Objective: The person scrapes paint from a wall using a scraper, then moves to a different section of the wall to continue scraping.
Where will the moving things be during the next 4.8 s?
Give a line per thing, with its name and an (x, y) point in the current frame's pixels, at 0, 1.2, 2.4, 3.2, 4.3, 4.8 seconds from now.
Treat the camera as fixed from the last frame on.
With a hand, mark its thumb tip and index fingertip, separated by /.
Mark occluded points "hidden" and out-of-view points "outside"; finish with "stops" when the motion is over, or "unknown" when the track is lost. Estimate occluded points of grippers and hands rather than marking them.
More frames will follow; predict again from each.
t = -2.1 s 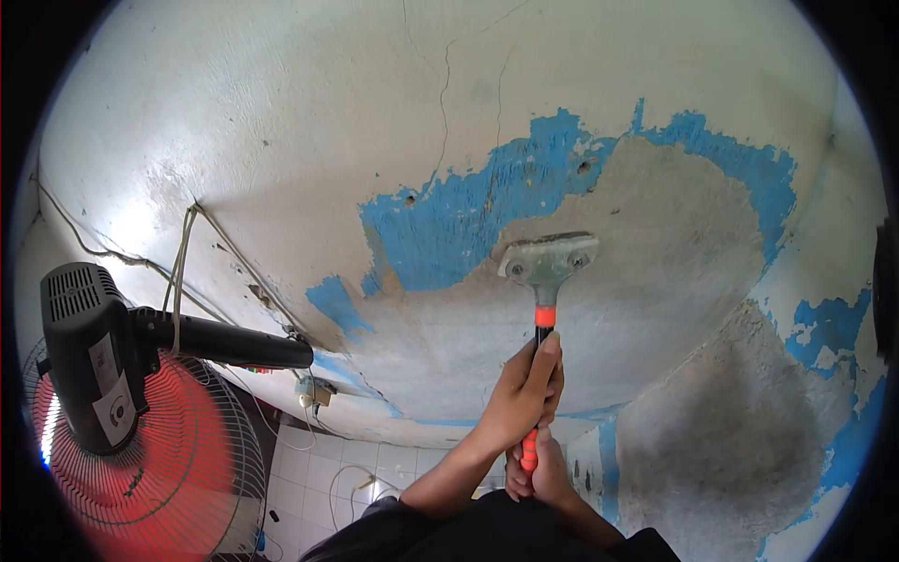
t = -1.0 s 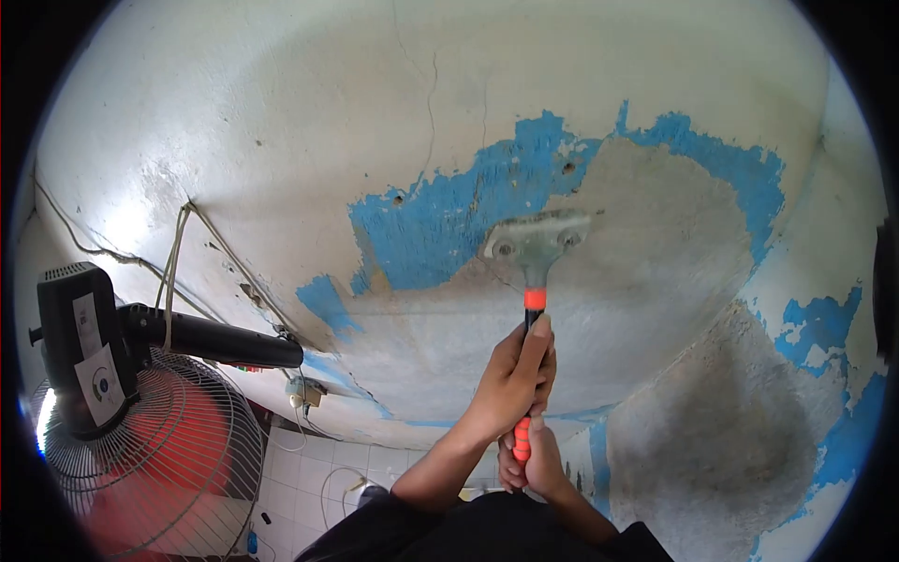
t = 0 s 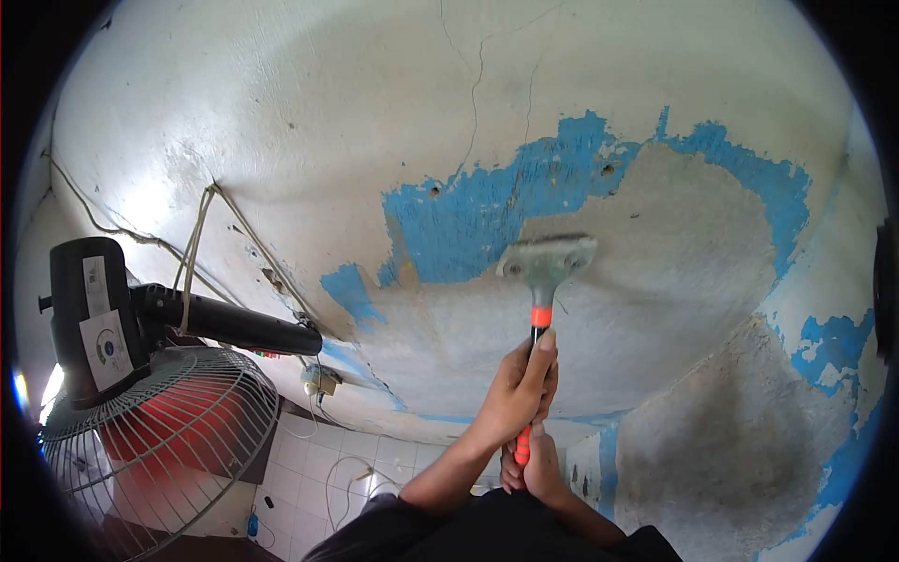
paint scraper with orange and black handle: (541, 316) (537, 309) (538, 306) (494, 360) (476, 333) (482, 349)
left hand: (550, 333)/(549, 368) (542, 324)/(545, 360) (543, 322)/(549, 355) (489, 366)/(504, 395) (478, 343)/(496, 370) (481, 363)/(500, 382)
right hand: (536, 421)/(509, 450) (542, 412)/(511, 443) (544, 411)/(518, 442) (480, 452)/(495, 473) (472, 427)/(484, 449) (472, 439)/(483, 459)

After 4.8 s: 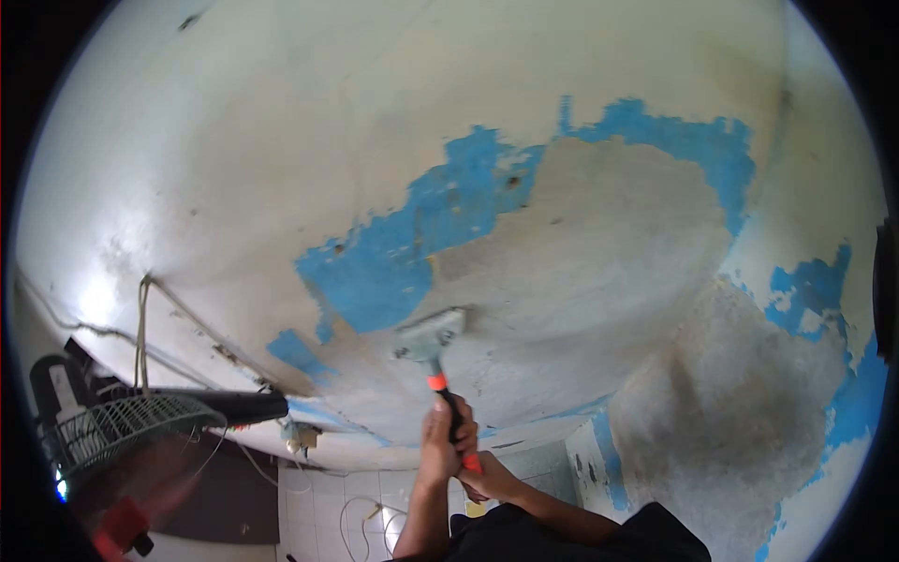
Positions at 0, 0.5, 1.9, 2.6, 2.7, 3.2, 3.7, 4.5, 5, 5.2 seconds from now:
paint scraper with orange and black handle: (437, 382) (438, 380) (426, 382) (421, 384) (424, 386) (411, 368) (401, 393) (389, 384) (386, 394) (392, 375)
left hand: (435, 399)/(461, 412) (430, 396)/(455, 417) (414, 395)/(441, 420) (410, 396)/(434, 425) (414, 395)/(436, 424) (395, 380)/(421, 412) (389, 399)/(410, 430) (377, 397)/(397, 430) (376, 402)/(391, 439) (380, 389)/(394, 428)
right hand: (451, 469)/(468, 485) (448, 474)/(465, 489) (436, 472)/(452, 488) (431, 472)/(448, 487) (431, 471)/(446, 487) (412, 460)/(425, 480) (401, 474)/(414, 492) (388, 475)/(404, 493) (383, 478)/(394, 495) (381, 468)/(392, 485)

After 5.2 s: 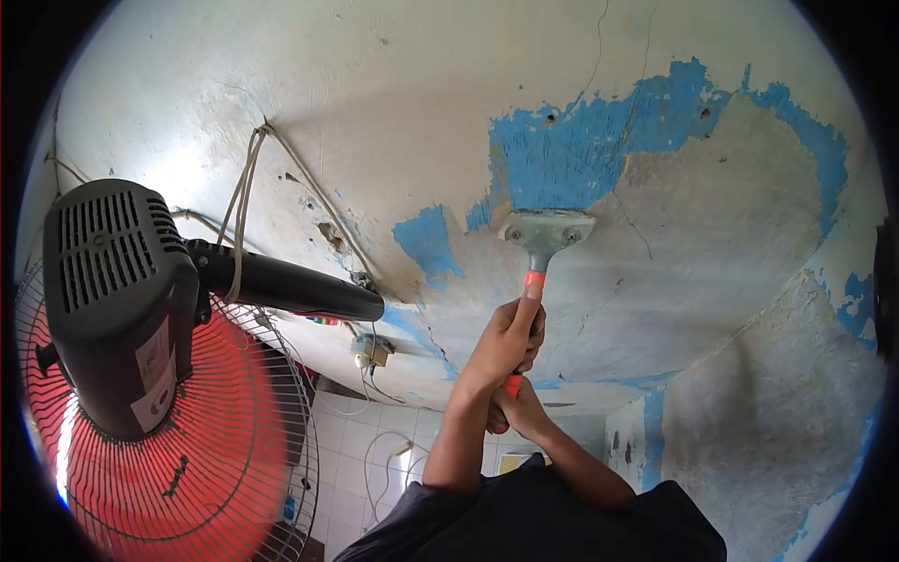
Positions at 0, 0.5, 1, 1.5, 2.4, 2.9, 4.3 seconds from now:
paint scraper with orange and black handle: (535, 280) (543, 289) (547, 293) (564, 267) (578, 268) (575, 293) (567, 293)
left hand: (533, 288)/(533, 335) (543, 296)/(543, 339) (550, 300)/(552, 343) (563, 281)/(576, 320) (583, 277)/(600, 305) (581, 301)/(598, 327) (570, 300)/(582, 335)
right hand: (488, 386)/(495, 407) (501, 394)/(506, 412) (510, 398)/(520, 420) (529, 385)/(543, 407) (558, 381)/(569, 400) (554, 406)/(563, 415) (538, 412)/(550, 425)

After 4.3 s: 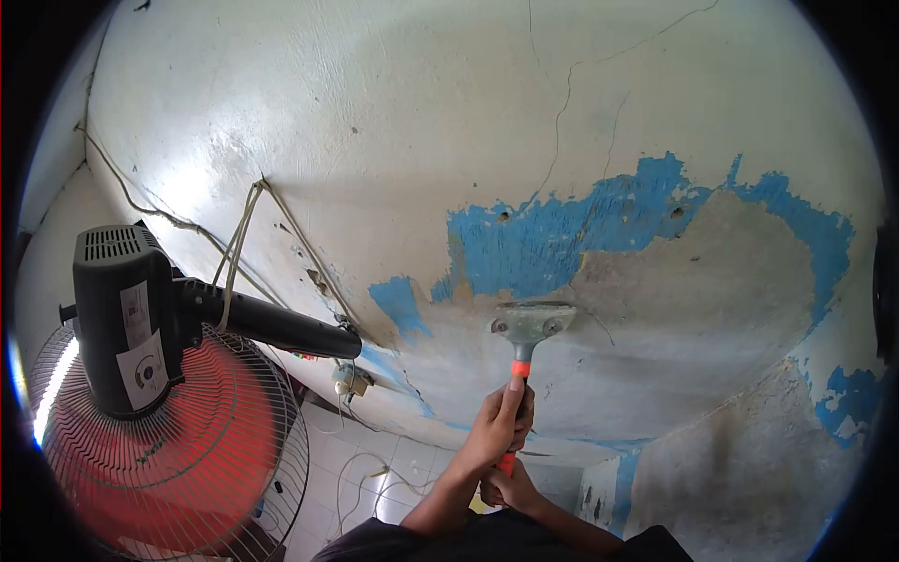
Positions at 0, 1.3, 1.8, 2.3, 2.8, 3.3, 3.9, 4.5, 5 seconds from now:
paint scraper with orange and black handle: (521, 368) (545, 350) (533, 376) (534, 368) (502, 361) (489, 366) (463, 368) (443, 353) (443, 366)
left hand: (516, 379)/(524, 411) (538, 366)/(547, 400) (529, 385)/(540, 417) (529, 378)/(542, 410) (490, 370)/(506, 404) (481, 370)/(497, 405) (454, 371)/(472, 405) (433, 358)/(451, 394) (432, 371)/(449, 402)
right hand: (480, 469)/(489, 482) (495, 459)/(504, 478) (494, 478)/(503, 494) (495, 467)/(503, 483) (472, 467)/(481, 479) (470, 463)/(479, 477) (452, 461)/(466, 478) (431, 447)/(443, 465) (432, 448)/(439, 461)

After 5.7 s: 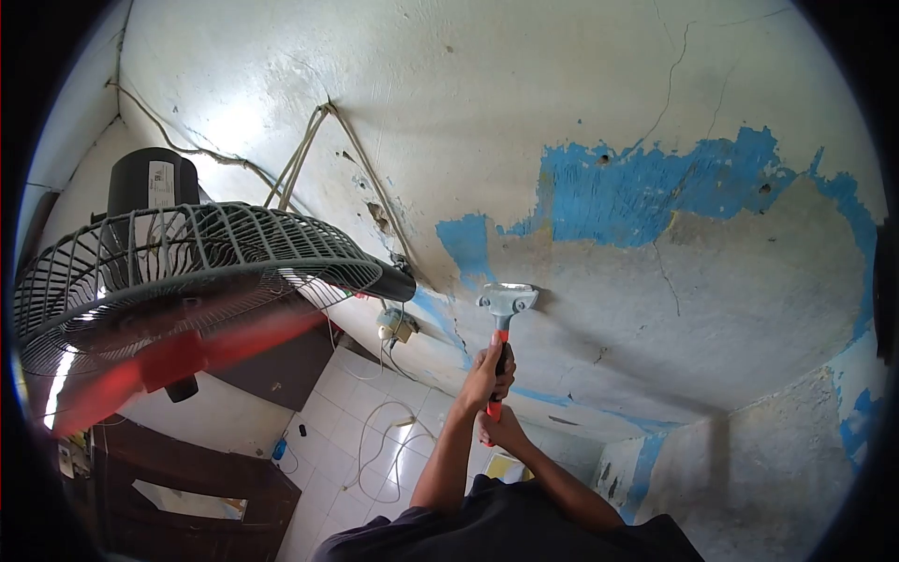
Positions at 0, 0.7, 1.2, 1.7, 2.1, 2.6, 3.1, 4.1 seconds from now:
paint scraper with orange and black handle: (501, 336) (500, 326) (493, 343) (481, 336) (482, 335) (484, 340) (493, 320) (484, 324)
left hand: (494, 336)/(503, 369) (494, 324)/(503, 359) (485, 339)/(494, 372) (476, 332)/(486, 365) (475, 333)/(486, 368) (478, 336)/(489, 369) (483, 315)/(497, 352) (472, 318)/(487, 359)

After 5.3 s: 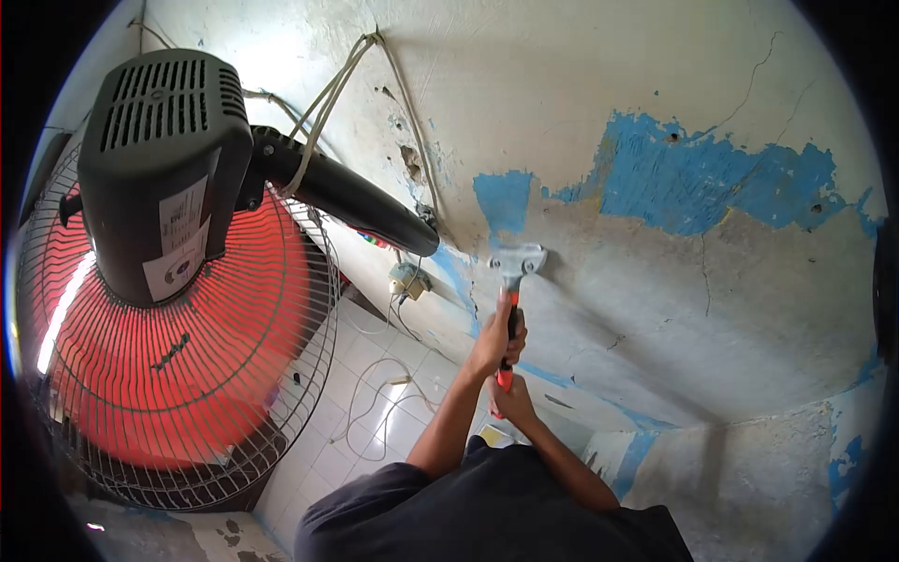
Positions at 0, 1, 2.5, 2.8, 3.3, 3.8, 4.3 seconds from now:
paint scraper with orange and black handle: (510, 298) (517, 280) (514, 293) (513, 295) (508, 281) (518, 298) (505, 287)
left hand: (501, 287)/(513, 331) (507, 273)/(522, 316) (507, 299)/(525, 322) (506, 302)/(524, 326) (502, 282)/(521, 315) (510, 292)/(527, 328) (498, 286)/(518, 317)

